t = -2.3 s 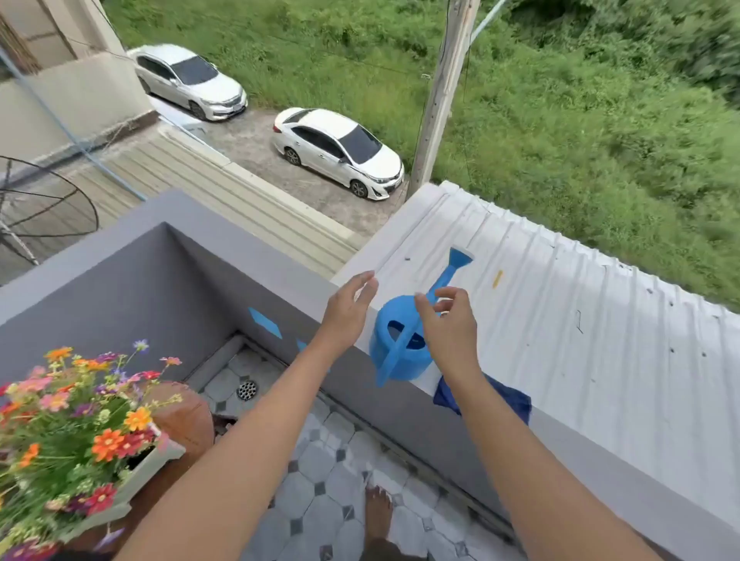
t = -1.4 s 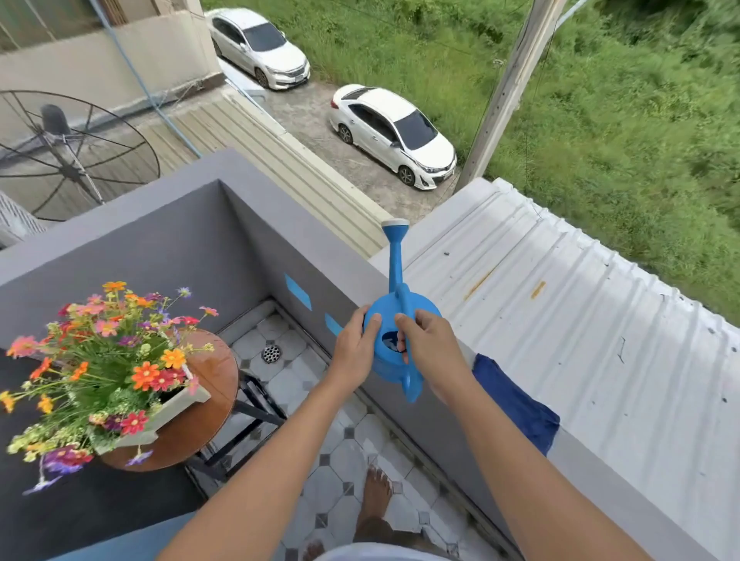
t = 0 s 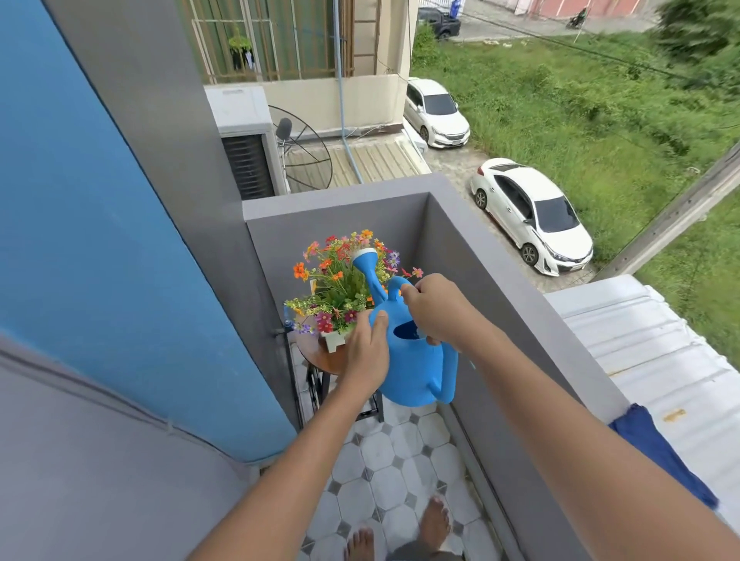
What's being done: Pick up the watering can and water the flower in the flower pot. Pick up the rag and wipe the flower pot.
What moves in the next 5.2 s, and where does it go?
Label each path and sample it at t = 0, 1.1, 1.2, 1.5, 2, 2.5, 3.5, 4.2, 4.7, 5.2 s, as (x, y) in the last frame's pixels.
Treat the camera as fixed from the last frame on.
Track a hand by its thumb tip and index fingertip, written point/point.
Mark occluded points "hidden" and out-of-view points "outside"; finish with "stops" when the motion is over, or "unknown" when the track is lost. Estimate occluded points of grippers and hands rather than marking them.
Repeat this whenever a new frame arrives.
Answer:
blue watering can: (408, 353) (438, 357) (430, 356) (409, 362) (413, 395) (452, 396) (520, 308) (593, 323) (592, 327) (593, 331)
left hand: (382, 313)/(387, 321) (411, 313)/(412, 330) (404, 312)/(404, 329) (379, 319)/(380, 337) (376, 353)/(375, 366) (422, 348)/(421, 356) (524, 283)/(514, 280) (591, 296)/(590, 309) (608, 283)/(599, 277) (662, 453)/(658, 435)
right hand: (410, 288)/(410, 308) (441, 290)/(439, 305) (429, 285)/(433, 302) (405, 291)/(409, 310) (397, 321)/(403, 340) (449, 322)/(452, 343) (556, 289)/(540, 306) (621, 304)/(612, 310) (649, 318)/(628, 319) (683, 470)/(670, 449)

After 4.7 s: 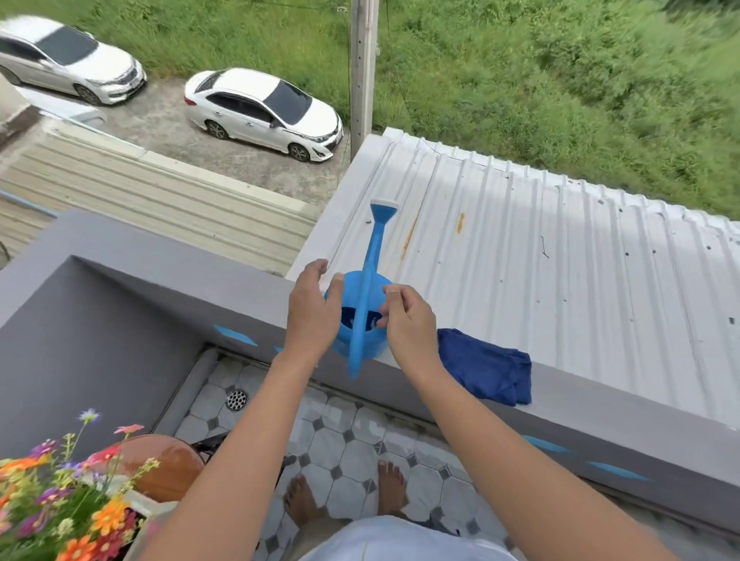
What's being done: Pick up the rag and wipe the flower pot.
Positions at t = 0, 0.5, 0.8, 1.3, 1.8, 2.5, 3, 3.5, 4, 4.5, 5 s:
white pot of colorful flowers: (67, 509) (67, 509) (67, 509) (67, 509) (67, 509) (79, 541) (7, 550) outside outside outside outside
dark blue rag: (486, 368) (486, 368) (488, 365) (421, 382) (264, 459) (199, 450) (152, 437) (7, 485) (59, 382) outside (9, 470)
left hand: (337, 275)/(328, 263) (486, 391)/(474, 373) (461, 382)/(470, 367) (410, 397)/(414, 384) (265, 523)/(262, 505) (162, 523)/(165, 506) outside outside outside outside outside
right hand: (396, 287)/(381, 300) (504, 374)/(486, 359) (516, 384)/(502, 366) (436, 351)/(428, 375) (269, 471)/(277, 467) (190, 452)/(209, 435) (146, 441)/(157, 421) outside (41, 396)/(61, 365) outside (1, 517)/outside

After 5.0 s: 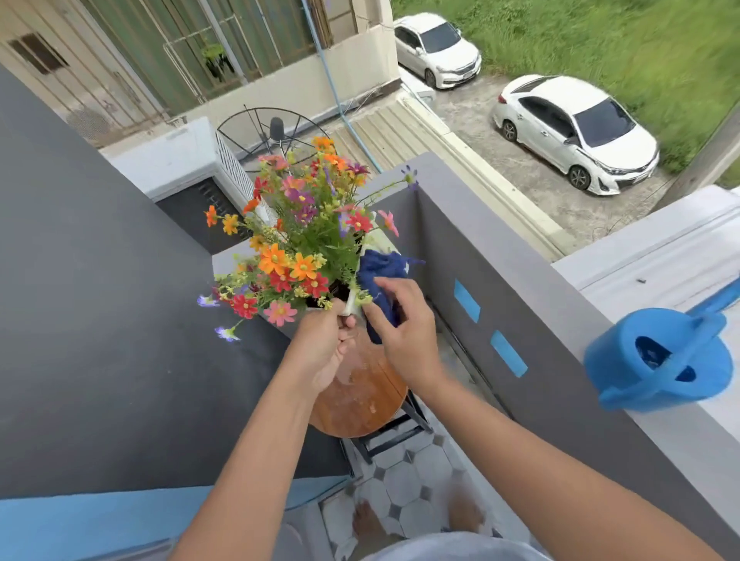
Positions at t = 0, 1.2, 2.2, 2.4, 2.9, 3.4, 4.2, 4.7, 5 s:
white pot of colorful flowers: (312, 243) (303, 233) (336, 249) (329, 244) (353, 239) (330, 243) (309, 240) stops
dark blue rag: (383, 283) (388, 249) (427, 274) (425, 281) (424, 261) (397, 279) (397, 249) (412, 250) (407, 251)
left hand: (341, 311)/(349, 313) (346, 300)/(347, 307) (315, 327)/(307, 341) (301, 316)/(300, 338) (292, 298)/(309, 322) (351, 300)/(364, 316) (340, 291)/(348, 305) (347, 300)/(351, 311) (344, 295)/(354, 310)
right hand: (371, 305)/(376, 284) (376, 265)/(383, 247) (405, 224)/(408, 251) (390, 243)/(399, 264) (405, 258)/(415, 263) (365, 288)/(388, 278) (383, 261)/(385, 240) (409, 252)/(414, 235) (400, 252)/(404, 231)

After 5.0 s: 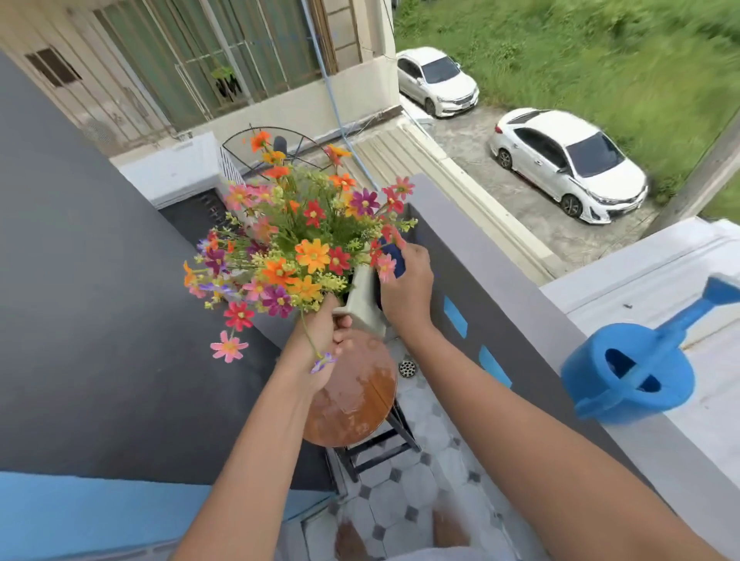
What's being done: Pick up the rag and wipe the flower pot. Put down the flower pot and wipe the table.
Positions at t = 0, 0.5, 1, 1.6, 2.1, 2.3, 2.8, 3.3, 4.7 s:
white pot of colorful flowers: (301, 245) (312, 245) (295, 248) (283, 258) (267, 276) (258, 282) (221, 267) (219, 274) (236, 294)
dark blue rag: (393, 259) (384, 284) (375, 311) (394, 275) (350, 253) (352, 292) (314, 369) (324, 344) (308, 385)
left hand: (332, 297)/(340, 311) (332, 300)/(337, 315) (319, 298)/(326, 307) (273, 317)/(280, 330) (241, 321)/(261, 333) (231, 330)/(245, 336) (225, 318)/(228, 319) (223, 306)/(230, 305) (237, 325)/(247, 323)
right hand: (386, 260)/(391, 241) (396, 247)/(396, 227) (368, 327)/(370, 306) (393, 253)/(385, 245) (342, 262)/(336, 263) (339, 278)/(327, 270) (321, 387)/(314, 373) (338, 362)/(327, 353) (324, 402)/(314, 394)

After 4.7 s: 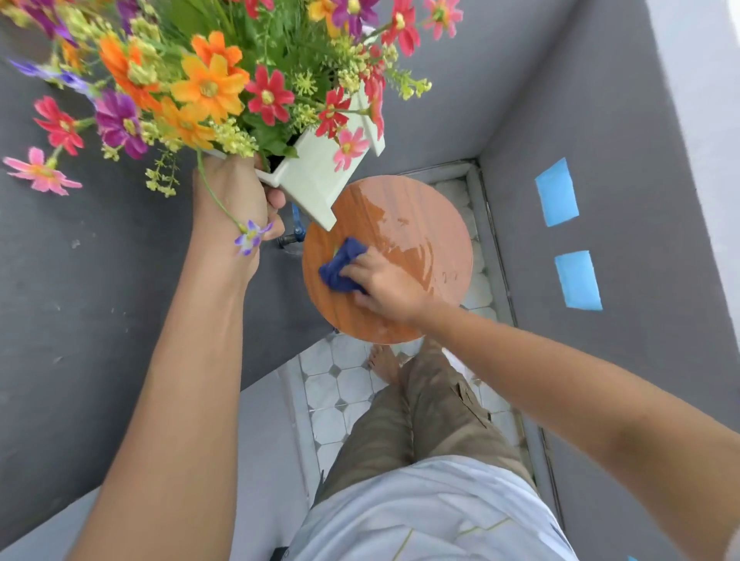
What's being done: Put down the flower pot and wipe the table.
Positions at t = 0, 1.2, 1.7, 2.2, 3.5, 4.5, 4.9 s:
white pot of colorful flowers: (243, 93) hidden hidden (256, 102) (220, 86) (302, 178) (325, 199)
dark blue rag: (343, 265) (374, 334) (416, 301) (432, 248) (369, 172) (389, 341) (450, 276)
right hand: (363, 294)/(350, 279) (386, 359)/(375, 338) (413, 333)/(412, 311) (414, 286)/(424, 250) (373, 197)/(375, 165) (406, 357)/(390, 331) (446, 305)/(452, 276)

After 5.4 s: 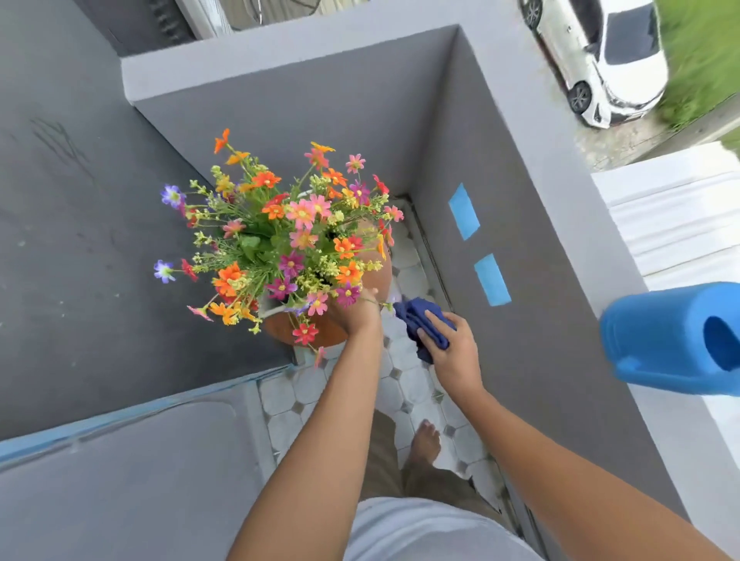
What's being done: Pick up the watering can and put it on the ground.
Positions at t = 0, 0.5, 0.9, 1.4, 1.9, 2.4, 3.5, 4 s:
blue watering can: (680, 338) (680, 338) (680, 338) (674, 318) (646, 309) (505, 278) (411, 306) (408, 302)
white pot of colorful flowers: (272, 229) (295, 246) (295, 246) (295, 246) (295, 246) (295, 246) hidden hidden
dark blue rag: (424, 325) (571, 317) outside outside outside (647, 308) (452, 322) (425, 305)
right hand: (425, 333)/(434, 317) (573, 319)/(588, 289) outside outside outside (690, 302)/(669, 282) (461, 319)/(454, 319) (437, 299)/(429, 300)

